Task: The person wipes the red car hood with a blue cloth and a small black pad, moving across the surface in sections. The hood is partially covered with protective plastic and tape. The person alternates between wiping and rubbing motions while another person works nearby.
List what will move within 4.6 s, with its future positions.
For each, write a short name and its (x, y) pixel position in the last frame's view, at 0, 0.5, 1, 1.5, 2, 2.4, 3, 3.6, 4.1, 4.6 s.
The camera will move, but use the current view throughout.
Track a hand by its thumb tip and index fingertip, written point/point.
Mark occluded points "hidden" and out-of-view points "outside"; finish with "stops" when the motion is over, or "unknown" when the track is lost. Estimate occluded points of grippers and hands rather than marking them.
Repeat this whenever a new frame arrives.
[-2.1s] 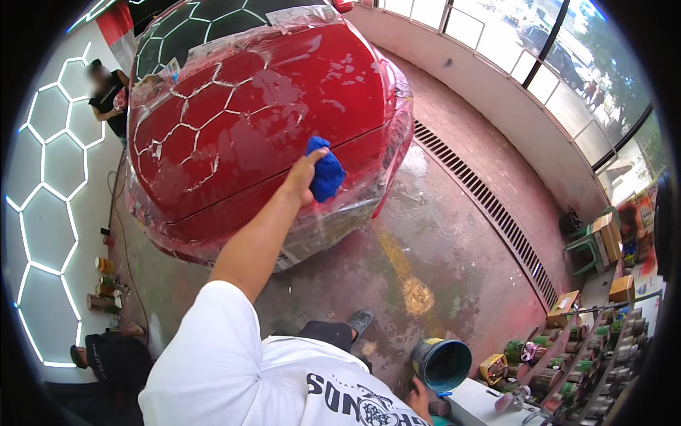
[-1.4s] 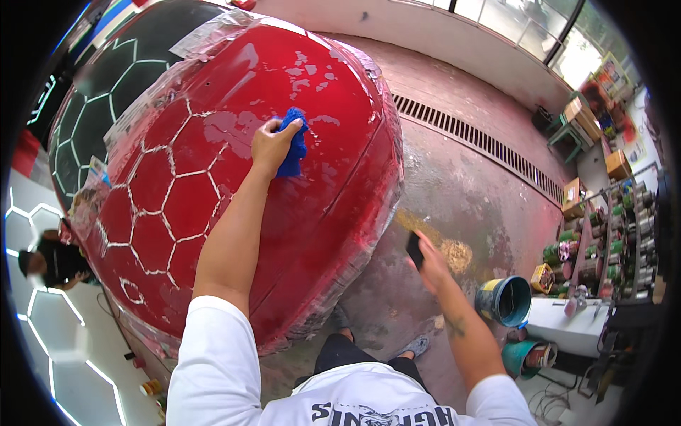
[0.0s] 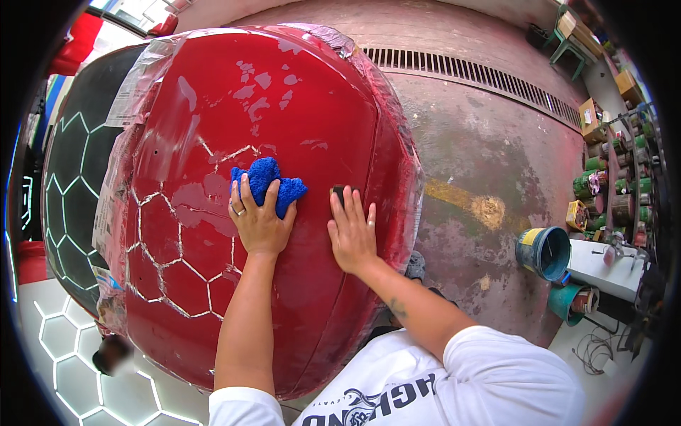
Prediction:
small black sanding pad: (340, 198) (346, 177) (388, 109) (360, 147) (367, 123) (371, 115) (362, 134) (347, 153) (342, 99) (344, 82)
right hand: (332, 218)/(339, 189) (336, 196)/(344, 168) (379, 104)/(385, 91) (347, 167)/(365, 143) (358, 144)/(374, 121) (362, 138)/(377, 115) (356, 154)/(369, 128) (338, 180)/(345, 150) (338, 119)/(344, 96) (333, 110)/(338, 89)

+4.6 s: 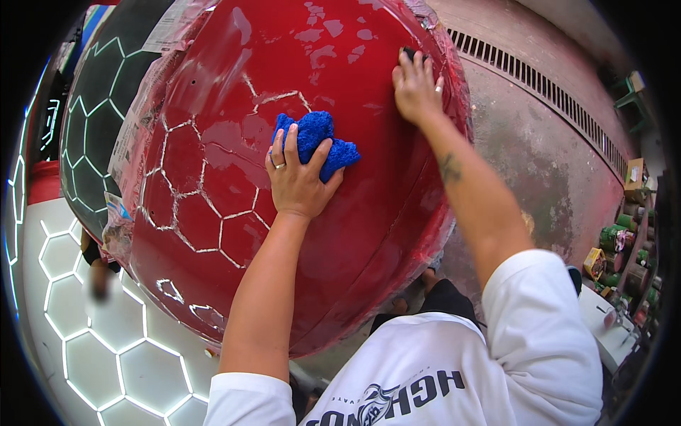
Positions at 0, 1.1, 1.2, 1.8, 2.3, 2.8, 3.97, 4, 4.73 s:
blue microfiber cloth: (316, 141) (309, 150) (308, 147) (309, 146) (315, 140) (309, 147) (236, 246) (238, 245) (270, 208)
small black sanding pad: (409, 56) (392, 108) (384, 174) (411, 109) (436, 78) (408, 128) (458, 286) (464, 292) (425, 278)
left hand: (336, 170)/(327, 143) (329, 174)/(321, 152) (327, 175)/(320, 153) (326, 173)/(320, 150) (329, 170)/(324, 147) (325, 172)/(319, 148) (255, 255)/(239, 246) (256, 254)/(240, 246) (284, 225)/(265, 215)
right hand: (391, 83)/(401, 62) (382, 134)/(392, 106) (368, 187)/(379, 155) (397, 135)/(410, 109) (415, 104)/(428, 83) (390, 149)/(403, 124) (473, 292)/(468, 282) (477, 298)/(475, 289) (428, 279)/(432, 269)

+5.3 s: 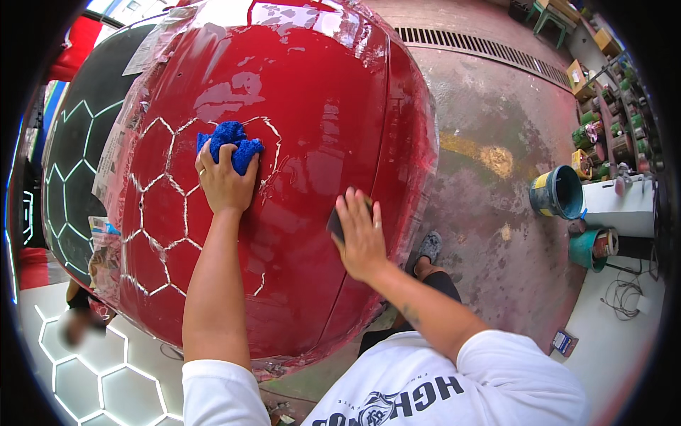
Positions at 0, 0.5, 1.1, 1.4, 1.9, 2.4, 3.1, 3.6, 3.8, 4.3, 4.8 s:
blue microfiber cloth: (230, 145) (228, 149) (255, 111) (353, 102) (219, 302) (221, 154) (219, 153) (219, 158) (216, 166) (217, 163) (221, 149)
small black sanding pad: (343, 219) (367, 125) (525, 208) (537, 227) (461, 187) (355, 128) (356, 137) (366, 66) (366, 45) (366, 52) (346, 199)
left hand: (253, 156)/(232, 147) (254, 158)/(233, 149) (289, 120)/(265, 101) (372, 125)/(366, 110) (246, 305)/(231, 300) (241, 160)/(226, 150) (240, 166)/(223, 151) (237, 174)/(223, 157) (235, 185)/(221, 165) (234, 180)/(220, 161) (240, 160)/(223, 146)
right hand: (335, 226)/(343, 191) (373, 121)/(373, 107) (520, 216)/(528, 210) (540, 231)/(547, 234) (458, 198)/(460, 184) (354, 139)/(355, 114) (345, 155)/(358, 130) (359, 74)/(368, 61) (360, 51)/(369, 40) (358, 61)/(367, 48) (332, 223)/(346, 194)

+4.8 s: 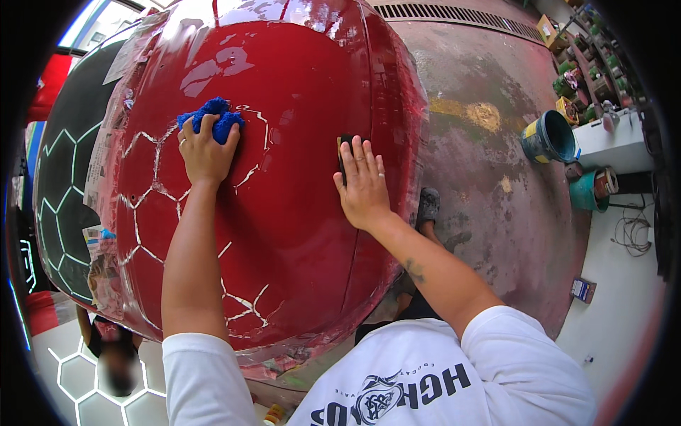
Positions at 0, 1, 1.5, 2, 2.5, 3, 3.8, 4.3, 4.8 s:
blue microfiber cloth: (213, 119) (211, 129) (210, 136) (211, 127) (212, 177) (195, 162) (194, 163) (196, 164) (192, 181)
small black sanding pad: (347, 149) (349, 41) (343, 3) (350, 67) (343, 227) (331, 229) (321, 230) (333, 57) (343, 0)
left hand: (234, 127)/(215, 116) (233, 143)/(216, 127) (231, 153)/(215, 133) (232, 136)/(215, 122) (238, 182)/(219, 166) (213, 173)/(198, 160) (216, 171)/(199, 158) (218, 175)/(201, 161) (212, 200)/(196, 179)
right hand: (337, 176)/(347, 144) (342, 51)/(351, 37) (340, 5)/outside (344, 87)/(347, 66) (351, 240)/(348, 213) (325, 252)/(325, 220) (314, 258)/(313, 226) (326, 71)/(335, 56) (339, 8)/(342, 3)

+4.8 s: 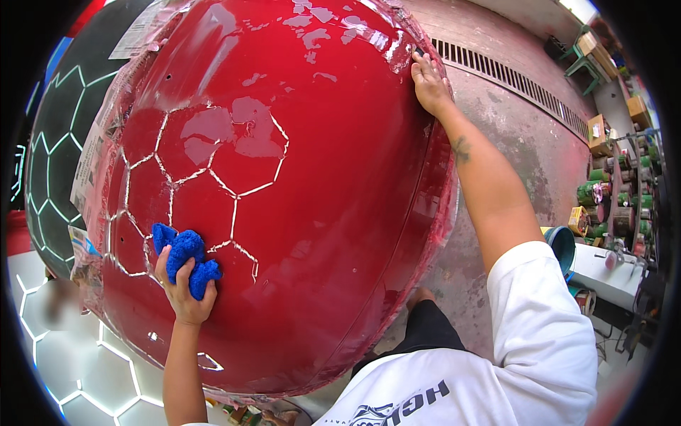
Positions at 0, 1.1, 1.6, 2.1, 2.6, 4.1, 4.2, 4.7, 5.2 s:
blue microfiber cloth: (186, 257) (213, 291) (234, 320) (265, 321) (365, 122) (252, 270) (274, 293) (281, 297) (282, 297)
small black sanding pad: (418, 54) (462, 296) (514, 318) (547, 240) (579, 186) (381, 107) (398, 92) (398, 119) (402, 129)
left hand: (205, 280)/(191, 261) (252, 304)/(225, 284) (284, 317)/(236, 309) (299, 298)/(267, 308) (409, 135)/(391, 126) (256, 248)/(247, 278) (277, 262)/(260, 296) (279, 271)/(258, 309) (281, 269)/(260, 305)
right hand: (410, 65)/(415, 55) (471, 308)/(470, 295) (517, 318)/(520, 311) (553, 239)/(553, 242) (582, 180)/(586, 177) (416, 99)/(395, 112) (425, 82)/(411, 99) (431, 105)/(418, 123) (434, 115)/(419, 134)

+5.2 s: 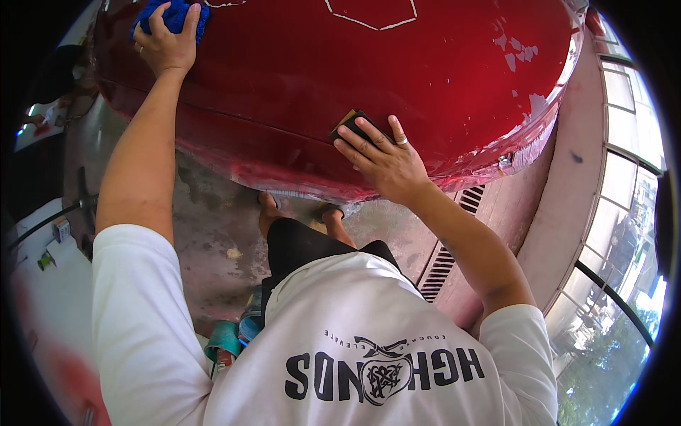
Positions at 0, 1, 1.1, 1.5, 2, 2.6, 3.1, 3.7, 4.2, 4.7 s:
blue microfiber cloth: (171, 19) (173, 17) (173, 15) (176, 14) (173, 15) (152, 35) (150, 32) (157, 34) (165, 33) (159, 33)
small black sanding pad: (352, 127) (297, 109) (237, 89) (355, 127) (393, 139) (379, 110) (399, 119) (326, 108) (311, 110) (362, 126)
left hand: (199, 11)/(165, 3) (210, 9)/(176, 1) (214, 10)/(180, 0) (220, 9)/outside (214, 6)/outside (169, 20)/(139, 16) stops
right hand: (371, 168)/(345, 145) (310, 146)/(288, 125) (257, 131)/(236, 111) (355, 161)/(333, 137) (380, 166)/(363, 139) (372, 149)/(356, 120) (386, 152)/(369, 122) (331, 148)/(309, 121) (316, 147)/(293, 122) (356, 161)/(336, 134)

